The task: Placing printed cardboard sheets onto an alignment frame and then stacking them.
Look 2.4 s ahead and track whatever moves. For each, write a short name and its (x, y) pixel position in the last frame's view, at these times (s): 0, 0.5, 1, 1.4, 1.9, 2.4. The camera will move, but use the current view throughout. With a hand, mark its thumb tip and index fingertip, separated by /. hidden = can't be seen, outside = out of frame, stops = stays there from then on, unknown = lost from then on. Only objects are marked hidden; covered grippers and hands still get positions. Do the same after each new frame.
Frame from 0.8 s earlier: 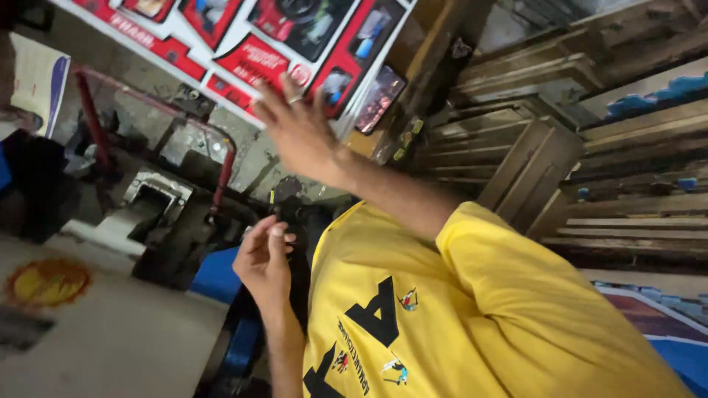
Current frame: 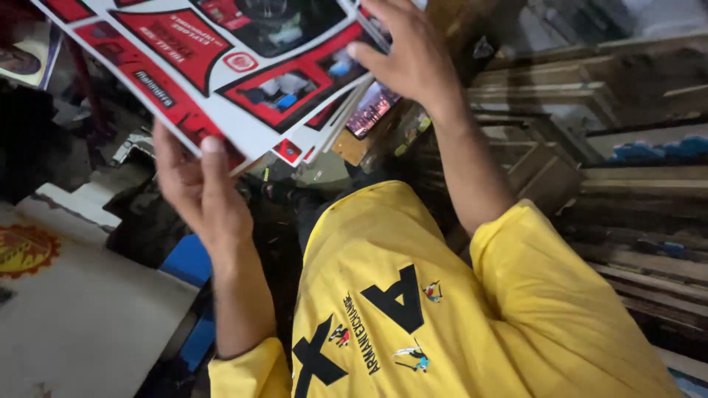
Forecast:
red car-print cardboard sheet: (227, 50) (34, 183) (107, 210) hidden hidden hidden
red car-print cardboard sheet: hidden (402, 7) (402, 7) (402, 7) (207, 37) (180, 62)
left hand: (212, 139)/(181, 106) (97, 283)/(118, 278) (143, 264)/(153, 271) (111, 362)/(123, 357) (247, 221)/(249, 213) (164, 175)/(137, 145)
right hand: (341, 57)/(343, 13) (172, 192)/(148, 152) (180, 219)/(152, 204) (202, 172)/(177, 145) (231, 166)/(212, 131) (290, 90)/(291, 28)

